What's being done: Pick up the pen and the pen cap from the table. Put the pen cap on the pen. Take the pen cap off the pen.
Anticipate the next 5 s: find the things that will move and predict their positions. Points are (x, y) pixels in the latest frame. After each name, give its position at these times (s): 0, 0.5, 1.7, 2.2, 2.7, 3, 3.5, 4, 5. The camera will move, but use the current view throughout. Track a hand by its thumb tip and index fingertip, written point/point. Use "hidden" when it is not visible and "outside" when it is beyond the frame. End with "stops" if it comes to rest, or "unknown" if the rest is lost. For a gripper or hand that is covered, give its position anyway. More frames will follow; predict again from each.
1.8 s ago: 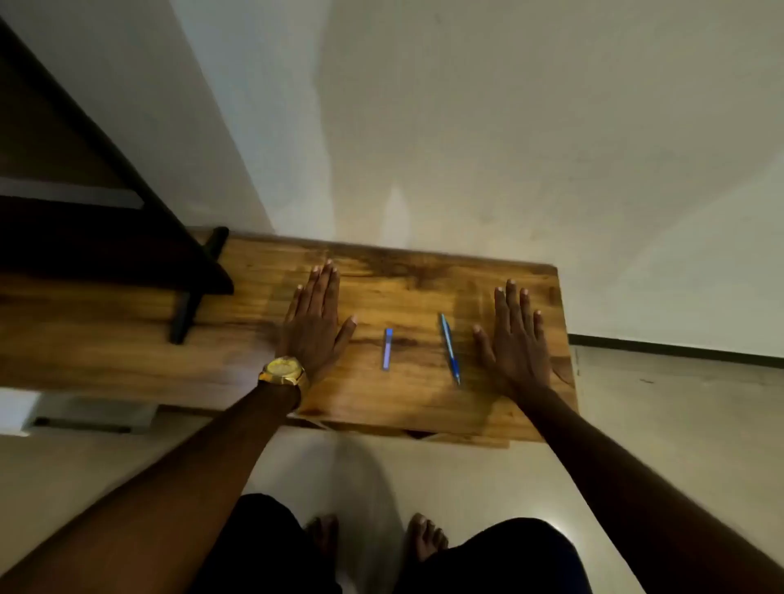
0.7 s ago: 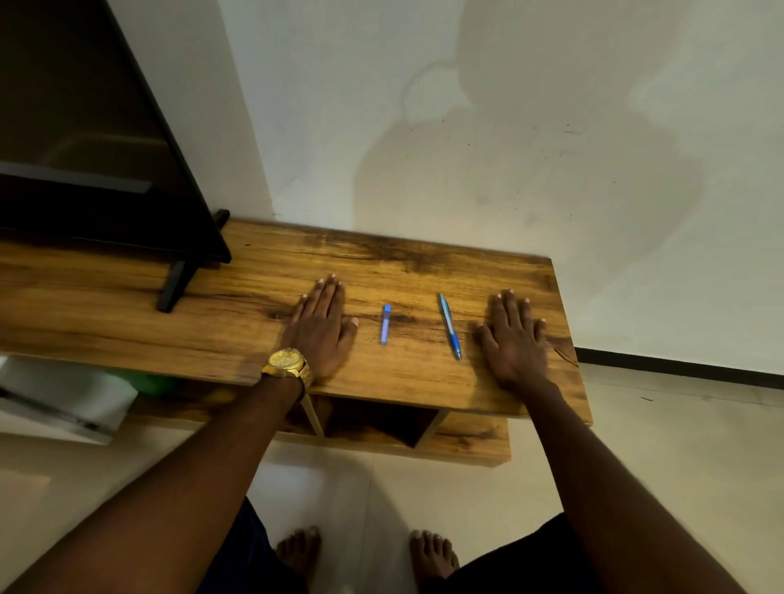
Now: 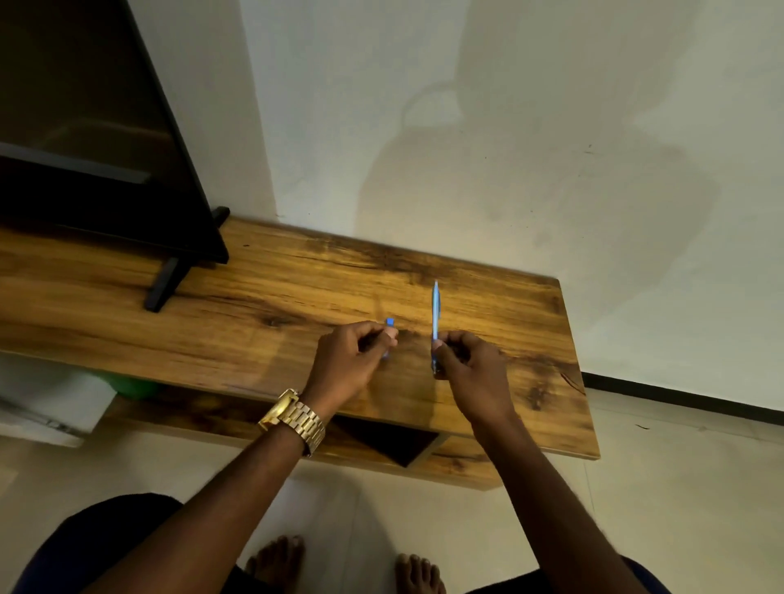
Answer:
blue mechanical pencil (pen): (435, 327) (388, 352) (394, 340) (400, 345) (398, 347) (386, 354) (398, 366) (417, 360) (424, 367)
translucent purple lead tube: (388, 339) (388, 339) (388, 339) (388, 339) (388, 339) (388, 338) (388, 337) (387, 335) (404, 348)
small blue tube cap: (390, 321) (390, 321) (390, 321) (390, 321) (390, 321) (390, 321) (390, 321) (389, 321) (417, 338)
small translucent pencil end cap: (436, 284) (406, 312) hidden hidden (454, 329) stops
tiny white pencil eraser: hidden hidden (410, 324) (416, 327) hidden hidden hidden hidden (442, 349)
left hand: (392, 329)/(397, 335) (398, 332)/(403, 335) (392, 336)/(399, 341) (398, 339)/(404, 344) (396, 339)/(404, 344) (393, 330)/(404, 334) (399, 340)/(402, 339) (390, 343)/(385, 343) (390, 360)/(386, 355)
right hand: (440, 342)/(434, 340) (412, 340)/(411, 337) (457, 334)/(458, 331) (428, 326)/(421, 332) (464, 316)/(462, 318) (441, 350)/(448, 349) (417, 336)/(415, 343) (418, 356)/(427, 350) (464, 326)/(459, 328)

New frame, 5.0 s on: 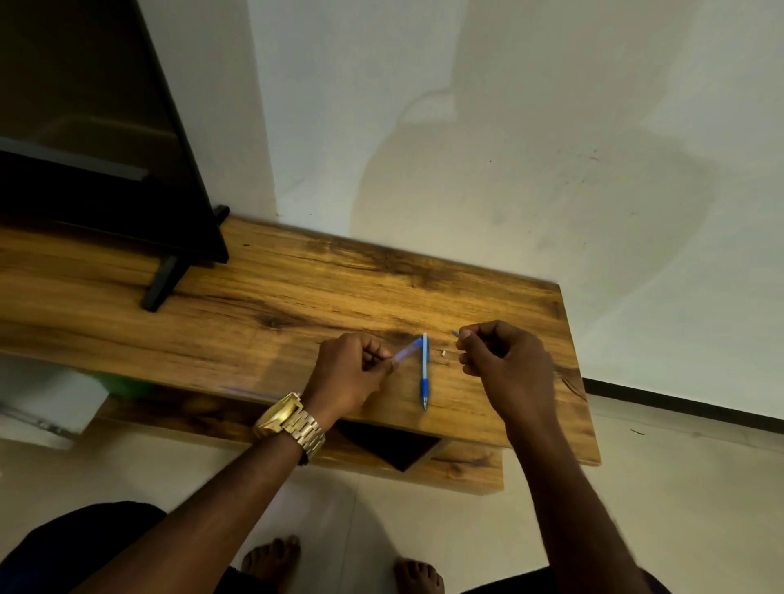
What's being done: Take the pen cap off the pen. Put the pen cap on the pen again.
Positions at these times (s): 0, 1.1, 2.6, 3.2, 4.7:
translucent purple lead tube: (405, 352) (424, 332) (389, 334) hidden (366, 346)
small blue tube cap: (419, 342) (462, 370) stops
left hand: (392, 363)/(388, 358) (412, 344)/(415, 337) (376, 332)/(373, 329) (416, 353)/(419, 335) (442, 366)/(418, 351)
right hand: (468, 330)/(463, 332) (496, 325)/(481, 327) (561, 333)/(488, 304) (533, 318)/(459, 301) (485, 311)/(484, 309)

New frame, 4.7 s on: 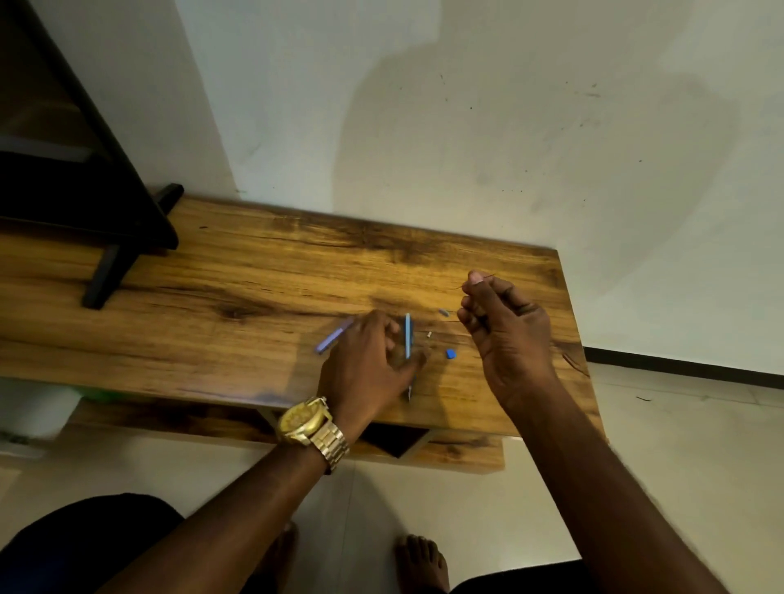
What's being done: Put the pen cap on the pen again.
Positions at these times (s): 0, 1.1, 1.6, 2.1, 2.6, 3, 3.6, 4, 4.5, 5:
blue mechanical pencil (pen): (408, 352) (391, 321) (391, 322) (394, 328) (382, 318) (366, 306) (372, 310) (385, 322) stops
tiny white pencil eraser: (429, 334) (429, 334) (429, 334) (429, 334) (429, 334) (429, 334) (425, 311) (421, 292) hidden hidden
left hand: (425, 351)/(399, 334) (383, 327)/(392, 305) (384, 327)/(393, 305) (386, 335)/(397, 312) (375, 322)/(381, 308) (363, 312)/(367, 298) (369, 317)/(371, 301) (375, 328)/(384, 313) stops
right hand: (470, 285)/(468, 284) (455, 281)/(446, 285) (457, 283)/(448, 286) (441, 298)/(435, 293) (464, 301)/(464, 292) (435, 330)/(433, 324) (430, 336)/(429, 332) (439, 288)/(433, 289) (438, 298)/(432, 297) (438, 311)/(435, 308)

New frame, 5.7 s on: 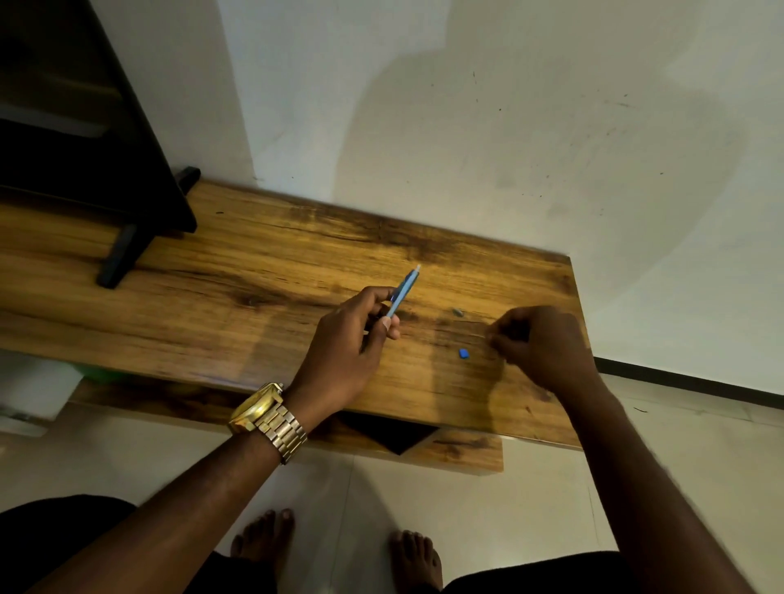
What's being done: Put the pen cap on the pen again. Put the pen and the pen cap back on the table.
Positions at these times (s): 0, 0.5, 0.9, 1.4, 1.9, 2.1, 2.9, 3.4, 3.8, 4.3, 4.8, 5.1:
blue mechanical pencil (pen): (391, 312) (384, 311) (389, 311) (400, 317) (399, 320) (404, 327) (413, 324) (411, 334) (430, 339) stops
translucent purple lead tube: hidden hidden hidden hidden hidden hidden hidden (349, 330) (356, 331) (378, 318) (387, 293) (397, 300)
small blue tube cap: (463, 353) (463, 353) (463, 353) (463, 353) (463, 353) (463, 353) (463, 353) (463, 353) (463, 353) (465, 354) (457, 315) (453, 291)
small translucent pencil end cap: (458, 312) (455, 304) (453, 297) (449, 286) (443, 296) (448, 304) (435, 280) (419, 295) (437, 300) stops
tiny white pencil eraser: (418, 267) (410, 268) (427, 276) (442, 289) hidden hidden hidden hidden hidden hidden hidden hidden
left hand: (386, 317)/(398, 290) (382, 316)/(392, 303) (385, 314)/(393, 297) (393, 319)/(402, 301) (394, 324)/(403, 308) (398, 330)/(409, 312) (410, 327)/(404, 310) (353, 339)/(344, 314) (350, 338)/(347, 331) (371, 331)/(364, 322) (380, 312)/(374, 304) (387, 321)/(383, 310)
right hand: (492, 335)/(490, 331) (457, 313)/(457, 305) (454, 280)/(448, 270) (458, 290)/(459, 281) (451, 300)/(453, 290) (454, 309)/(453, 300) (424, 305)/(424, 311) (410, 317)/(422, 315) (482, 306)/(480, 307) (460, 361)/(466, 349) (458, 332)/(456, 332) (461, 293)/(453, 291)

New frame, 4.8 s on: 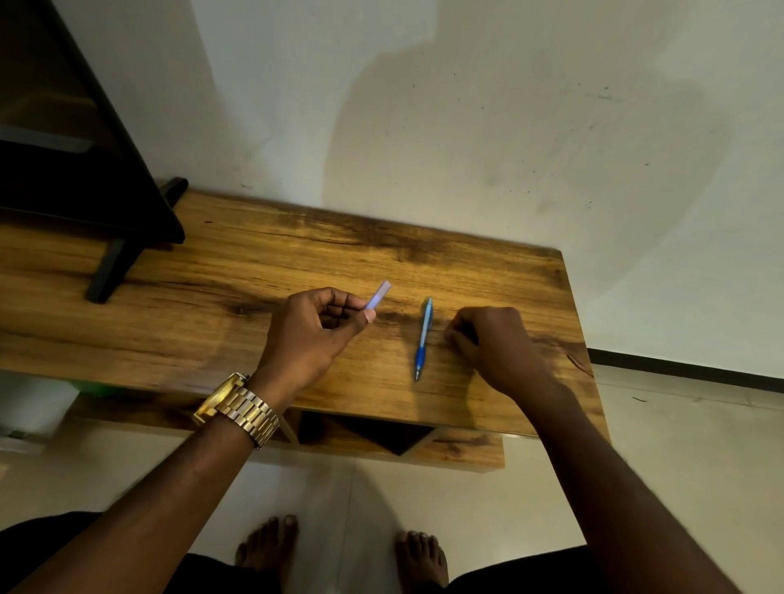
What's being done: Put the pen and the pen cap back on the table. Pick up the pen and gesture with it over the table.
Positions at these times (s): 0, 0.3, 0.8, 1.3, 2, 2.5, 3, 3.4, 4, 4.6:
blue mechanical pencil (pen): (424, 338) (424, 338) (424, 338) (424, 338) (422, 338) (424, 338) (447, 253) (476, 281) (482, 288) (476, 293)
translucent purple lead tube: (377, 296) (388, 303) (400, 316) (400, 328) (372, 324) stops
small blue tube cap: (448, 315) (442, 292) (416, 304) (414, 318) (377, 312) stops
small translucent pencil end cap: (429, 299) (429, 299) hidden hidden (428, 300) (430, 301) (476, 207) hidden hidden hidden
left hand: (371, 315)/(364, 307) (379, 324)/(374, 313) (387, 334)/(384, 322) (388, 342)/(384, 329) (372, 335)/(358, 337) (371, 302)/(350, 274) (354, 345)/(315, 289) (359, 347)/(317, 290) (373, 365)/(319, 290) (376, 363)/(320, 292)
right hand: (451, 332)/(449, 331) (451, 293)/(443, 291) (424, 307)/(418, 305) (424, 314)/(418, 312) (424, 318)/(442, 319) (418, 321)/(438, 329) (446, 250)/(440, 233) (532, 230)/(503, 287) (530, 235)/(507, 290) (517, 240)/(501, 293)

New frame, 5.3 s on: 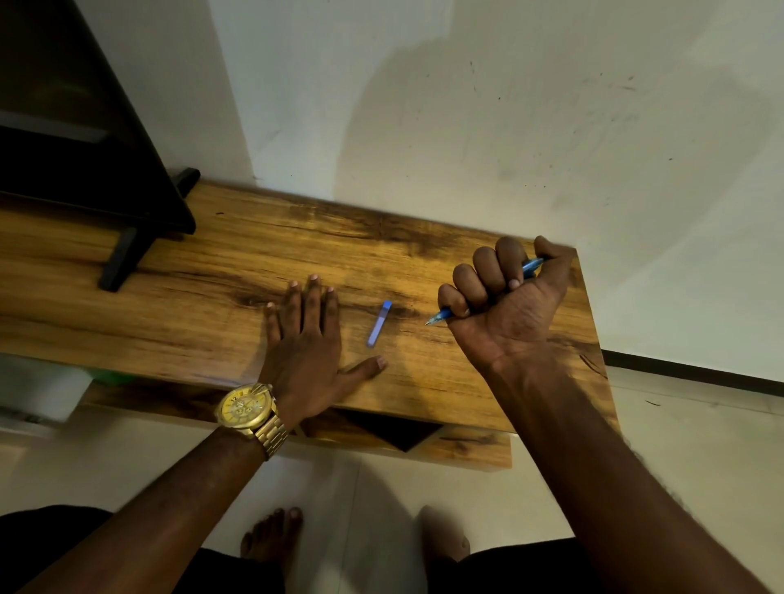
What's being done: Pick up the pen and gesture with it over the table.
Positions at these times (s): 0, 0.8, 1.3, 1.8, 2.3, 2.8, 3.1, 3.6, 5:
left hand: (384, 356)/(328, 286) (381, 351)/(347, 329) (380, 350)/(343, 287) stops
right hand: (531, 239)/(515, 289) (541, 229)/(513, 287) (533, 234)/(519, 288) (548, 226)/(519, 289) (526, 232)/(516, 290) (534, 230)/(513, 292) (530, 232)/(514, 293) (530, 229)/(514, 292) (524, 232)/(513, 289)

